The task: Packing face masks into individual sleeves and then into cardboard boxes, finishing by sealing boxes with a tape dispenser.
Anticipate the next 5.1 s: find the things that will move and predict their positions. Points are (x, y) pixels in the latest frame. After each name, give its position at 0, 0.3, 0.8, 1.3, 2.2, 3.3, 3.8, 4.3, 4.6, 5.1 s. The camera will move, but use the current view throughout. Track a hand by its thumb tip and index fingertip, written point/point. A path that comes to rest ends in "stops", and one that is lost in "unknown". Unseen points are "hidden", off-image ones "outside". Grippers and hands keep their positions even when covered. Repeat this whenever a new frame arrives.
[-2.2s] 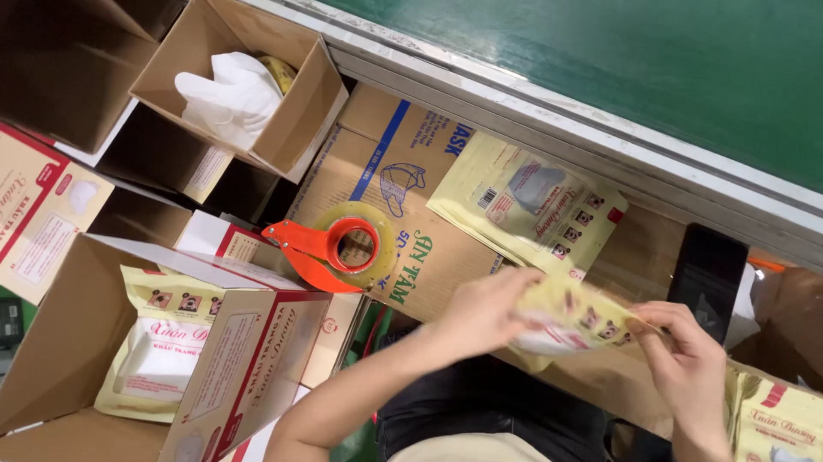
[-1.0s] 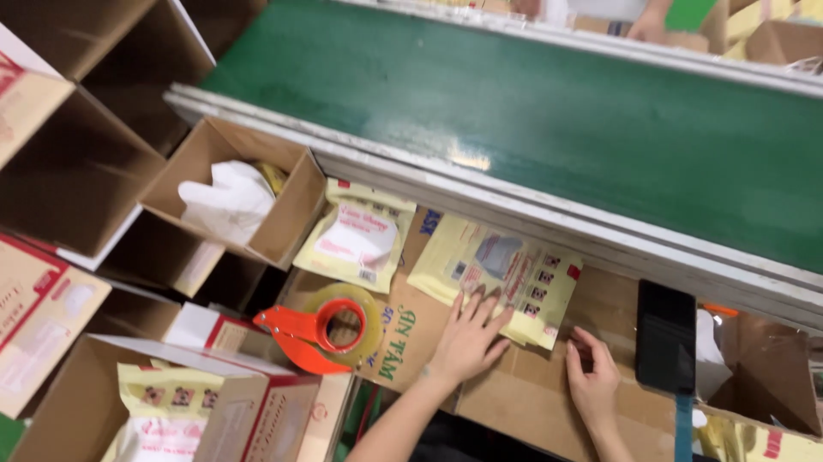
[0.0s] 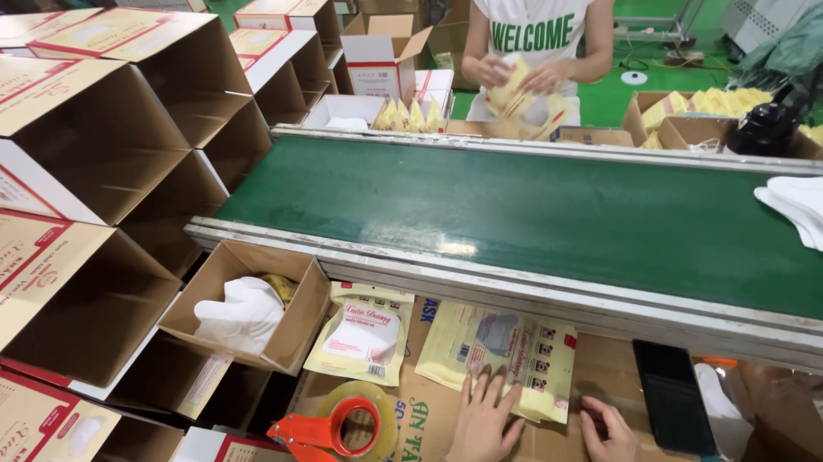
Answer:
stack of white masks: (795, 208) (795, 208) (795, 208) (795, 208) (729, 196) (636, 426) (644, 451) (723, 460) outside outside
left hand: (521, 423)/(515, 385) (521, 423)/(516, 387) (521, 421)/(517, 384) (522, 422)/(518, 385) (521, 425)/(516, 386) outside/(561, 421) outside/(574, 447) (560, 406)/(549, 391) (561, 386)/(548, 369) (550, 378)/(540, 363)
right hand: (582, 413)/(586, 397) (582, 418)/(587, 401) (584, 417)/(588, 400) (589, 412)/(592, 395) (705, 232)/(710, 198) outside/(633, 422) outside/(625, 436) outside outside outside

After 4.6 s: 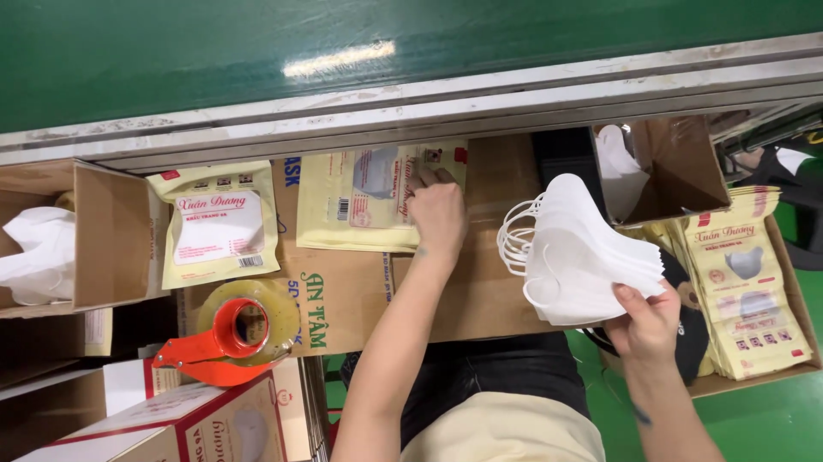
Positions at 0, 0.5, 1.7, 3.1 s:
yellow mask sleeve: (382, 193) (380, 195) (476, 266) (411, 274)
stack of white masks: (585, 253) (586, 257) (469, 273) hidden
left hand: (458, 199)/(442, 186) (446, 195)/(433, 183) (526, 351)/(528, 315) (383, 291)/(350, 249)
right hand: (620, 288)/(621, 262) (623, 288)/(622, 262) (514, 292)/(508, 278) (495, 261)/(492, 232)

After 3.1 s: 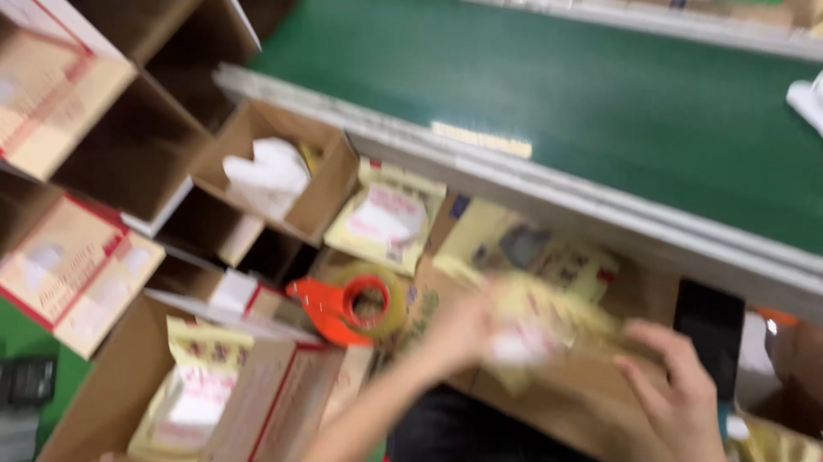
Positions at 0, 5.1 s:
yellow mask sleeve: (540, 327) (410, 206)
yellow mask sleeve: (527, 250) (536, 234)
left hand: (508, 326)/(497, 278) (600, 282)/(589, 275)

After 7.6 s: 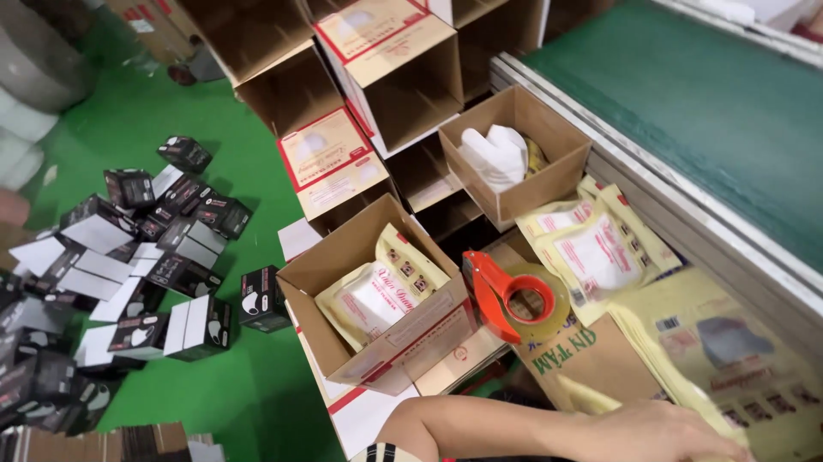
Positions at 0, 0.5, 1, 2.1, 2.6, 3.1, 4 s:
yellow mask sleeve: (553, 221) (553, 221) (553, 221) (553, 221) (589, 207) (648, 184) hidden
yellow mask sleeve: (604, 254) (604, 254) (604, 254) hidden hidden (651, 209) hidden
yellow mask sleeve: (598, 400) (585, 399) (714, 440) (614, 281) (574, 263) (610, 265) (382, 273)
left hand: outside/(737, 454) (715, 445)/(730, 437) (680, 444)/(699, 388) (615, 276)/(613, 244) (572, 251)/(573, 221) (610, 255)/(601, 209) (369, 263)/(349, 207)

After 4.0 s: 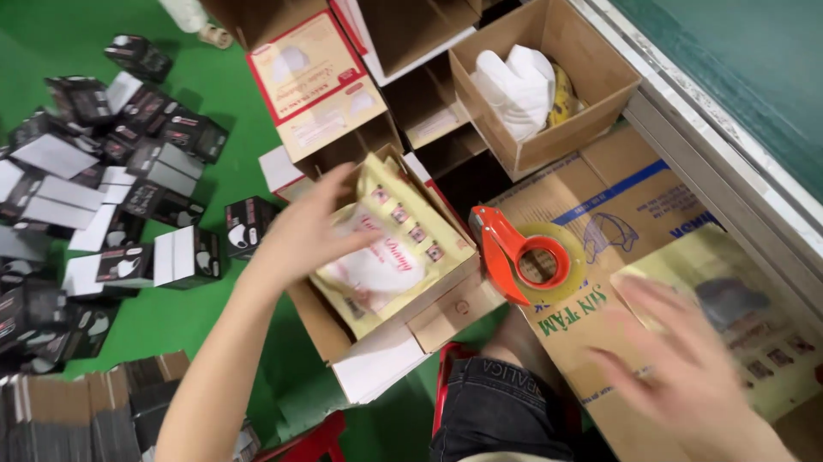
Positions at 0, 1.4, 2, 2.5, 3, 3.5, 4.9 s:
cream and red cardboard box: (379, 257) (375, 268) (368, 282) (365, 293) (364, 294) (368, 291) (367, 282)
orange tape dispenser: (530, 258) (530, 258) (512, 264) (525, 259) (405, 281) (410, 283) (519, 237)
left hand: (370, 244)/(342, 169) (395, 290)/(392, 259) (362, 324)/(354, 290) (356, 333)/(351, 304) (329, 344)/(315, 319) (289, 334)/(299, 333) (315, 291)/(309, 286)
right hand: (586, 350)/(601, 305) (410, 351)/(406, 274) (492, 292)/(505, 269) (527, 288)/(532, 265) (393, 263)/(390, 261) (376, 284)/(414, 266) (471, 266)/(515, 248)

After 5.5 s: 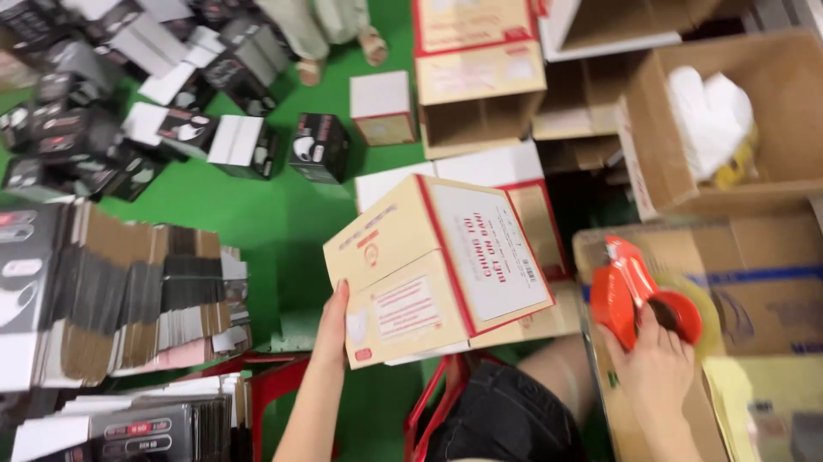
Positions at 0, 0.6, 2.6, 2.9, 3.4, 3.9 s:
cream and red cardboard box: (435, 269) (319, 99) hidden hidden hidden hidden
orange tape dispenser: (649, 302) (667, 322) (636, 298) (621, 291) stops
cream and red cardboard box: (630, 23) (630, 23) (396, 190) (492, 236) (446, 172) (446, 172)
left hand: (344, 285)/(360, 276) (273, 153)/(296, 144) (276, 169)/(276, 172) (362, 220)/(358, 228) (505, 450)/(511, 428) outside
right hand: (602, 330)/(645, 309) (706, 387)/(744, 384) (593, 332)/(636, 304) (582, 326)/(619, 296) outside outside

